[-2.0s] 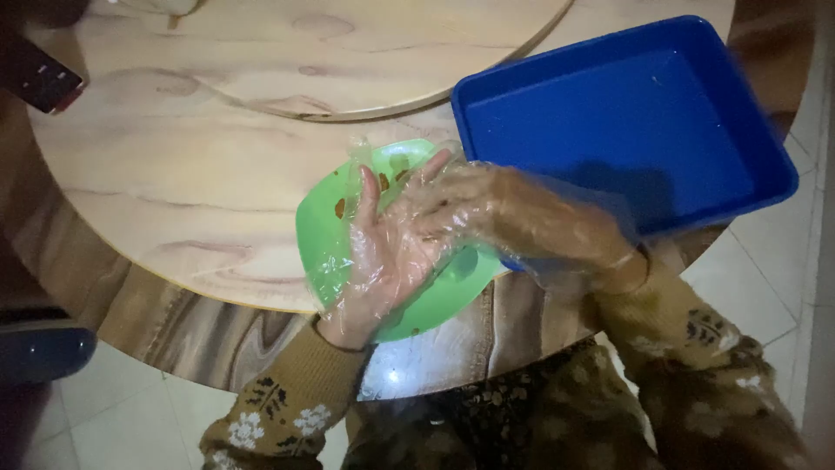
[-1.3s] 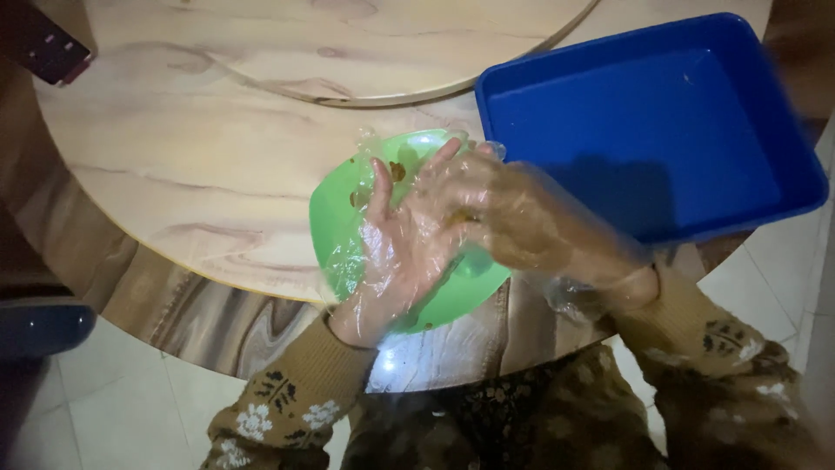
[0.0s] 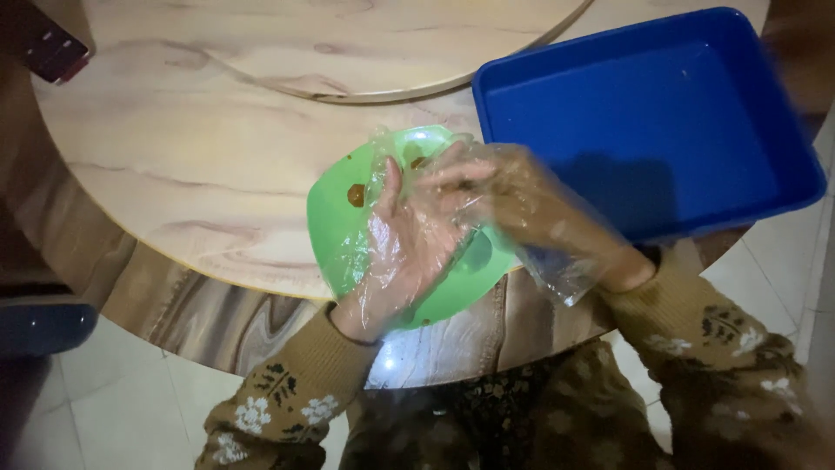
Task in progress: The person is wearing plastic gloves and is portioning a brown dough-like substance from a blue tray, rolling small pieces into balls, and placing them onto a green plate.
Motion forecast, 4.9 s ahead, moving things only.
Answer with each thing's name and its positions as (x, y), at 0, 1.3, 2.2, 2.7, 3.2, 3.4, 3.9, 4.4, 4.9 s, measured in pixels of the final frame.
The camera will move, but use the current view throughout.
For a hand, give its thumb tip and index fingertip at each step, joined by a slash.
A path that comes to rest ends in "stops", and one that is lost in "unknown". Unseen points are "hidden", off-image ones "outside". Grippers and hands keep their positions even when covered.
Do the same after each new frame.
brown dough piece: (462, 185) (460, 185) (456, 175) (454, 170) (461, 198) (459, 161) (461, 157) (456, 191) (464, 173)
left hand: (378, 152)/(450, 128) (391, 156)/(466, 146) (392, 165)/(470, 152) (381, 170)/(439, 152) (386, 163)/(442, 157) (400, 156)/(454, 149) (401, 155)/(442, 168) (400, 154)/(458, 151) (390, 157)/(454, 157)
right hand: (443, 200)/(431, 196) (438, 200)/(428, 188) (440, 199)/(424, 183) (445, 191)/(440, 154) (459, 152)/(438, 129) (472, 141)/(438, 133) (462, 185)/(435, 145) (471, 166)/(441, 168) (457, 174)/(447, 162)

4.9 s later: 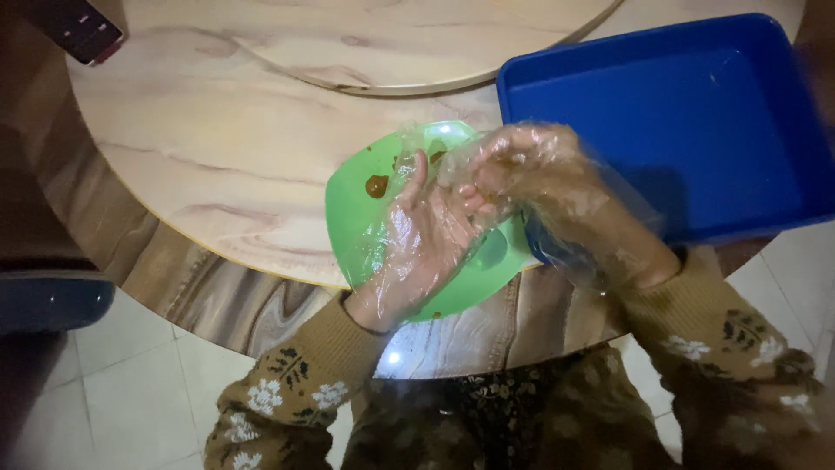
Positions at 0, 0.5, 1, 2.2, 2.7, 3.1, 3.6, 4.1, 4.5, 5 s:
brown dough piece: (482, 165) (493, 145) (494, 143) (506, 136) (627, 70) (615, 97) (559, 113) (560, 112) (544, 120) (545, 112)
left hand: (409, 146)/(472, 148) (410, 147)/(475, 139) (416, 146)/(474, 140) (410, 143)/(473, 139) (529, 247)/(556, 204) (572, 309)/(592, 234) (556, 334)/(576, 285) (549, 334)/(570, 286) (546, 333)/(570, 283) (483, 263)/(486, 247)
right hand: (475, 166)/(465, 154) (506, 128)/(480, 130) (503, 121)/(483, 112) (487, 156)/(482, 121) (629, 43)/(646, 35) (613, 81)/(616, 65) (569, 102)/(565, 96) (577, 98)/(568, 94) (549, 126)/(539, 107) (625, 143)/(628, 137)

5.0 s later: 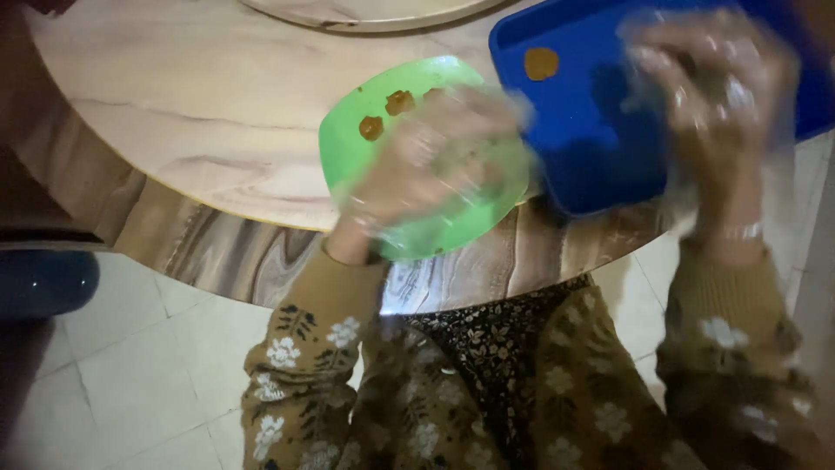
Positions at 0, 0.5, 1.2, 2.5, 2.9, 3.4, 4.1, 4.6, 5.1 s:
brown dough piece: (483, 130) (483, 130) hidden (428, 131) hidden hidden hidden hidden hidden
left hand: (493, 166)/(495, 149) (292, 47)/(324, 34) (319, 50)/(362, 46) (402, 60)/(444, 58) (395, 67)/(458, 67) (386, 66)/(452, 58) (361, 84)/(445, 53) (362, 75)/(440, 63) (363, 85)/(432, 65)
right hand: (622, 56)/(624, 50) (597, 187)/(592, 168) (501, 180)/(469, 127) (434, 123)/(413, 94) (436, 135)/(420, 106) (441, 121)/(420, 102) (438, 155)/(413, 141) (418, 140)/(394, 142) (422, 108)/(404, 76)

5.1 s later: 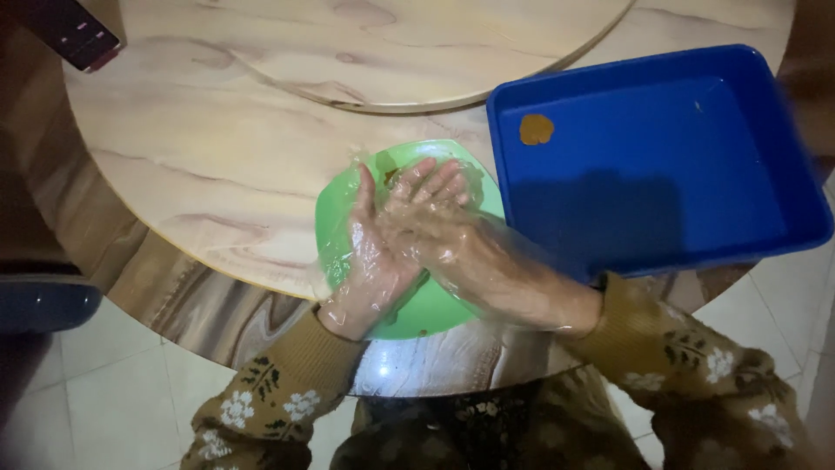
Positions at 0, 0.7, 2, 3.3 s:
brown dough piece: hidden (415, 227) hidden (302, 193)
left hand: (358, 173)/(428, 155) (365, 173)/(436, 161) (377, 171)/(444, 173) (251, 151)/(304, 125)
right hand: (411, 203)/(395, 172) (400, 248)/(380, 226) (430, 231)/(398, 217) (477, 173)/(436, 144)

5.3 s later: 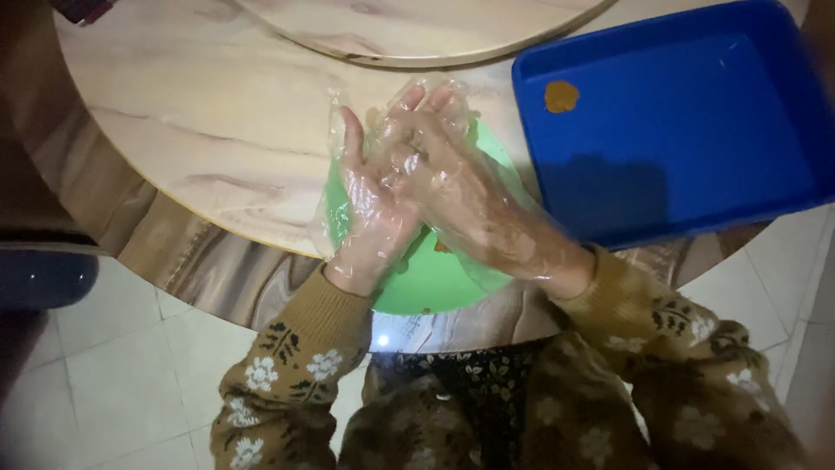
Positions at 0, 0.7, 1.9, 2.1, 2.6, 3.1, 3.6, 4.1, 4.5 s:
left hand: (341, 108)/(423, 83) (362, 123)/(415, 118) (354, 113)/(425, 100) (351, 113)/(422, 98) (348, 111)/(421, 99) (351, 112)/(424, 98) (352, 113)/(422, 101) (353, 111)/(430, 94) (352, 116)/(425, 103)
right hand: (405, 177)/(381, 152) (408, 173)/(389, 144) (419, 189)/(406, 169) (413, 191)/(400, 172) (406, 195)/(395, 181) (406, 191)/(398, 184) (403, 187)/(396, 188) (420, 208)/(388, 167) (420, 211)/(387, 164)

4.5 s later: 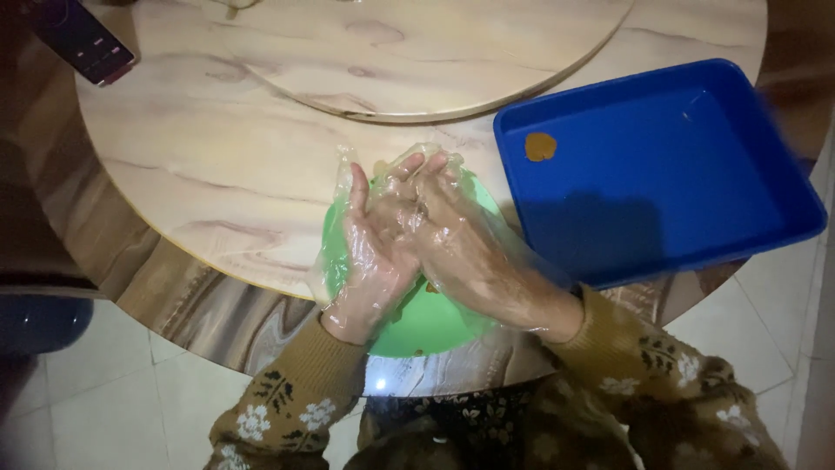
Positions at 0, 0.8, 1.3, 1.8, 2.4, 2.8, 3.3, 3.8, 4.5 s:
right hand: (409, 256)/(379, 212) (401, 244)/(375, 231) (399, 239)/(373, 230) (395, 235)/(365, 218) (390, 228)/(375, 208) (399, 228)/(390, 209) (389, 246)/(382, 233) (412, 245)/(390, 225) (385, 239)/(378, 210)

